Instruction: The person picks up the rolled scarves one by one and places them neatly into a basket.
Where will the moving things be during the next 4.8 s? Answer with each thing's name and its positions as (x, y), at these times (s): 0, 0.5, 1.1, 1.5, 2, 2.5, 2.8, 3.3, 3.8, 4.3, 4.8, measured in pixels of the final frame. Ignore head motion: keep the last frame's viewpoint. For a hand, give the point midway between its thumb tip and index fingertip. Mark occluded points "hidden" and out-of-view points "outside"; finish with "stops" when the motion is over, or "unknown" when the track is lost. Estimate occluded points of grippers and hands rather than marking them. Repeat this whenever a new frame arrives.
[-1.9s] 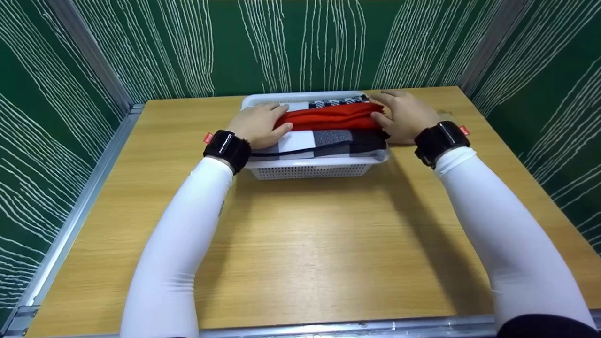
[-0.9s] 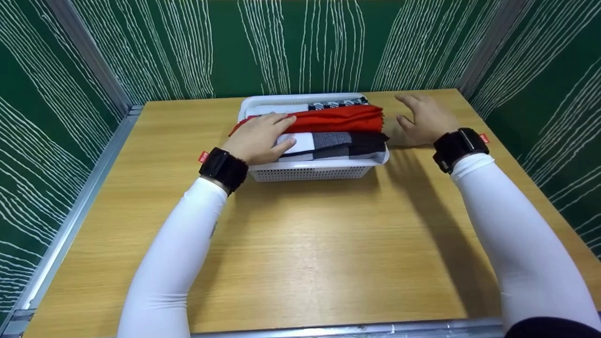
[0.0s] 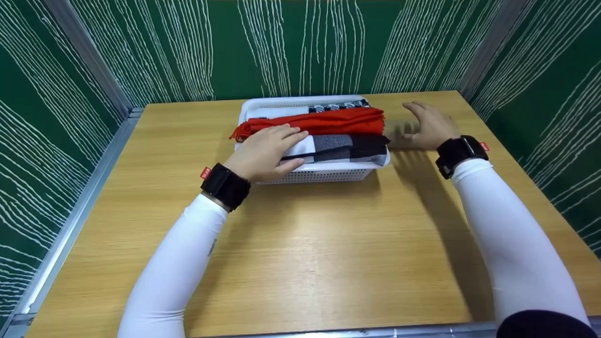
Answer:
rolled beige scarf: (414, 134) (414, 134) (414, 134) (414, 134) (414, 133) (414, 133) (415, 133) (416, 136) (419, 140) (420, 145) (420, 150)
left hand: (318, 146) (324, 155) (337, 165) (340, 170) (346, 175) (353, 179) (358, 179) (371, 182) (382, 186) (390, 190) (403, 196)
right hand: (415, 119) (418, 123) (420, 129) (418, 129) (413, 130) (413, 132) (414, 132) (419, 139) (418, 142) (421, 145) (423, 150)

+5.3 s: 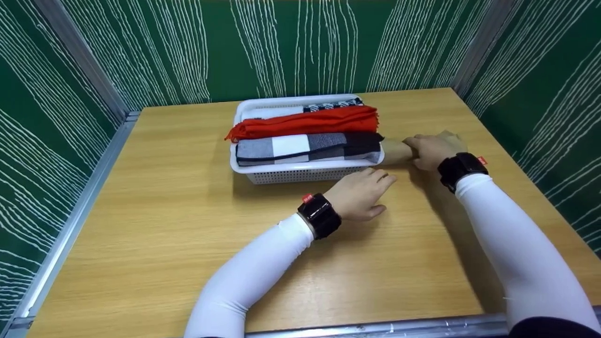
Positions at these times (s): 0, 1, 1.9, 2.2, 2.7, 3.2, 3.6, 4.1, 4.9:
rolled beige scarf: (415, 150) (419, 161) (418, 170) (419, 174) (419, 176) (419, 177) (420, 177) (422, 177) (423, 171)
left hand: (401, 192) (406, 189) (410, 182) (411, 183) (410, 182) (408, 184) (405, 186) (406, 186) (410, 185)
right hand: (420, 150) (425, 161) (429, 168) (429, 172) (427, 177) (428, 176) (443, 176) (448, 174) (456, 166)

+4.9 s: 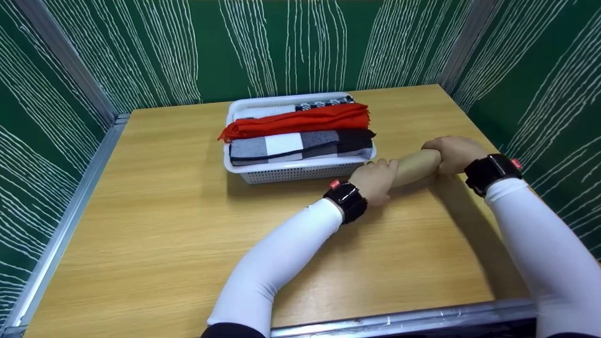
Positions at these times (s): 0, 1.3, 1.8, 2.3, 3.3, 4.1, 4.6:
rolled beige scarf: (414, 166) (418, 153) (416, 143) (412, 134) (393, 119) (375, 113) (362, 108)
left hand: (402, 180) (407, 168) (405, 160) (399, 150) (381, 133) (356, 121) (337, 115)
right hand: (445, 160) (442, 141) (441, 132) (439, 124) (429, 109) (416, 105) (407, 101)

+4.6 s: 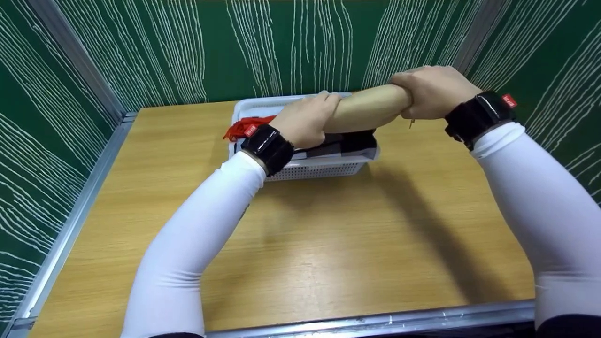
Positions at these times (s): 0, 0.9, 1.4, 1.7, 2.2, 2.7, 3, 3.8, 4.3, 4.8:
rolled beige scarf: (366, 109) (342, 93) (332, 85) (325, 79) (318, 80) (311, 84) (308, 86) (305, 93) (304, 98) (304, 100)
left hand: (341, 116) (315, 100) (303, 93) (296, 87) (290, 85) (284, 86) (283, 87) (284, 95) (288, 101) (293, 96)
right hand: (411, 103) (389, 86) (377, 78) (369, 71) (362, 72) (356, 77) (354, 78) (349, 85) (344, 90) (338, 88)

